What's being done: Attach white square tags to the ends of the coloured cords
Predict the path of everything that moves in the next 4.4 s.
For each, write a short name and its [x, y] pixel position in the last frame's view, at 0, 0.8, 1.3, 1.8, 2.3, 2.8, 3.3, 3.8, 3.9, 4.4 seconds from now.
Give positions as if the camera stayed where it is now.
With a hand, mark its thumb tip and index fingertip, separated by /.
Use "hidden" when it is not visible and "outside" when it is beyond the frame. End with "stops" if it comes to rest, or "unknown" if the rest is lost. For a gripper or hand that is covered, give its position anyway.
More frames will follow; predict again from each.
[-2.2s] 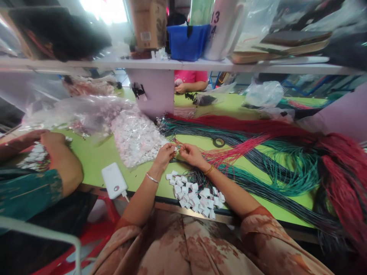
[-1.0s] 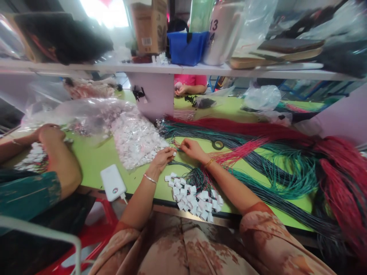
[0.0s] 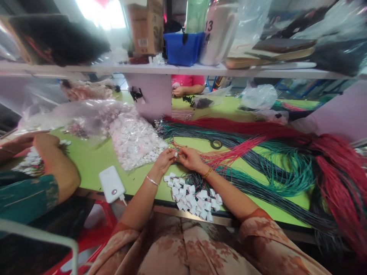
left hand: [177, 153]/[175, 153] [179, 153]/[176, 156] [180, 153]/[178, 155] [178, 152]/[176, 151] [177, 151]/[176, 151] [179, 151]/[176, 153] [179, 152]/[178, 154] [189, 166]/[192, 167] [170, 155]/[172, 155] [161, 155]/[163, 152]
right hand: [180, 157]/[180, 157] [185, 147]/[185, 148] [192, 138]/[192, 138] [172, 141]/[173, 144] [182, 154]/[183, 155] [181, 155]/[182, 156] [181, 154]/[185, 157] [176, 163]/[176, 165] [177, 162]/[176, 164] [181, 157]/[180, 159]

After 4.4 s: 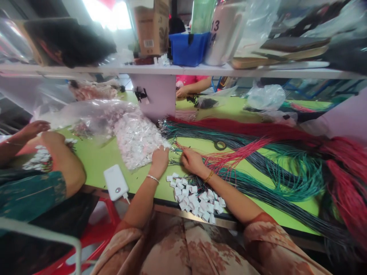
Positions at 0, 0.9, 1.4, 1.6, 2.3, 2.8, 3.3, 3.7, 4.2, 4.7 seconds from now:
white square tag: hidden [167, 148] [176, 151] [177, 152] [176, 159] [175, 157] [177, 154] [178, 154] [178, 154] [178, 158]
left hand: [164, 154]/[166, 152] [170, 150]/[170, 148] [177, 152]/[176, 150] [178, 154]/[178, 151] [179, 158]/[177, 158] [177, 157]/[176, 155] [179, 153]/[177, 152] [179, 153]/[177, 152] [180, 154]/[179, 153] [181, 155]/[179, 156]
right hand: [184, 157]/[183, 159] [180, 155]/[182, 157] [183, 153]/[185, 157] [183, 153]/[185, 157] [182, 153]/[183, 156] [187, 151]/[187, 151] [182, 151]/[183, 153] [186, 157]/[185, 157] [184, 158]/[184, 160] [185, 147]/[185, 149]

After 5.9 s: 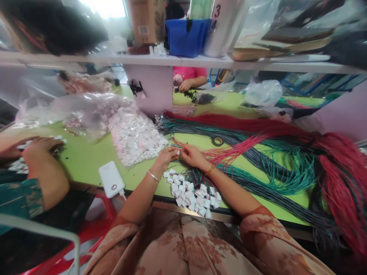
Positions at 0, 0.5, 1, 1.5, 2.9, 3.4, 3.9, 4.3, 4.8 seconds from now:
left hand: [181, 151]/[180, 151] [193, 161]/[195, 161] [178, 154]/[177, 157] [163, 148]/[164, 147] [175, 153]/[172, 154] [174, 152]/[172, 152] [174, 151]/[172, 150] [174, 150]/[174, 150] [177, 151]/[177, 150]

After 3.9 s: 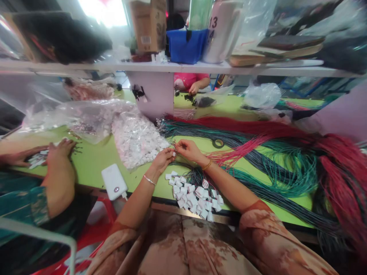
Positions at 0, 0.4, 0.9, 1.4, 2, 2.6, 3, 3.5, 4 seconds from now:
right hand: [176, 148]/[177, 150] [183, 154]/[185, 158] [181, 155]/[183, 159] [178, 143]/[179, 145] [176, 143]/[179, 146] [181, 149]/[182, 151] [182, 153]/[186, 157] stops

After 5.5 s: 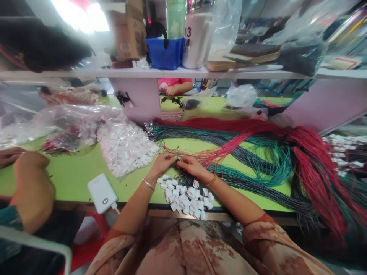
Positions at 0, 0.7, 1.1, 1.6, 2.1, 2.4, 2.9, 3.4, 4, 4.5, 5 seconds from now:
black tape roll: [179, 161] [177, 153] [178, 163] [180, 170] [176, 182] [201, 141] [207, 144] stops
white square tag: hidden hidden hidden hidden hidden hidden hidden hidden hidden [150, 155] [162, 151]
left hand: [176, 157]/[175, 161] [177, 159]/[177, 161] [173, 159]/[173, 160] [176, 158]/[173, 160] [176, 157]/[174, 160] [182, 162]/[180, 168] [201, 192]/[199, 191] [217, 221]/[212, 216] [146, 160]/[149, 160] [152, 158]/[152, 155] [163, 150]/[163, 149]
right hand: [176, 163]/[181, 168] [177, 155]/[175, 147] [181, 152]/[181, 160] [174, 163]/[177, 166] [169, 182]/[169, 186] [202, 142]/[203, 135] [171, 172]/[174, 170] [172, 164]/[173, 164] [173, 162]/[173, 164] [174, 158]/[174, 160] [168, 153]/[170, 154]

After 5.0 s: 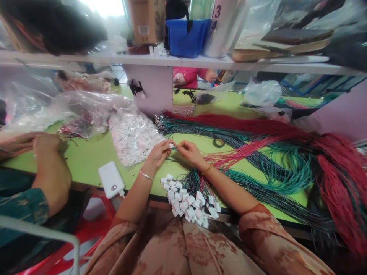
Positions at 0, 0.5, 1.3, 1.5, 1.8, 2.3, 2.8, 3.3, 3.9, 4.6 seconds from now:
white square tag: [171, 145] [173, 148] [168, 153] [168, 152] [171, 151] [173, 148] [174, 149] [176, 153] [175, 154] [174, 150]
left hand: [172, 144]/[172, 143] [175, 147]/[174, 146] [170, 150]/[169, 153] [171, 150]/[170, 152] [173, 147]/[173, 149] [173, 147]/[173, 145] [175, 148]/[175, 147] [178, 151]/[176, 152] [178, 152]/[176, 153] [175, 148]/[174, 148]
right hand: [177, 148]/[179, 149] [177, 149]/[180, 153] [180, 149]/[181, 150] [182, 148]/[183, 148] [185, 145]/[185, 146] [177, 141]/[177, 144] [180, 151]/[181, 155] [178, 155]/[181, 159] [174, 143]/[177, 146] [181, 149]/[183, 151]

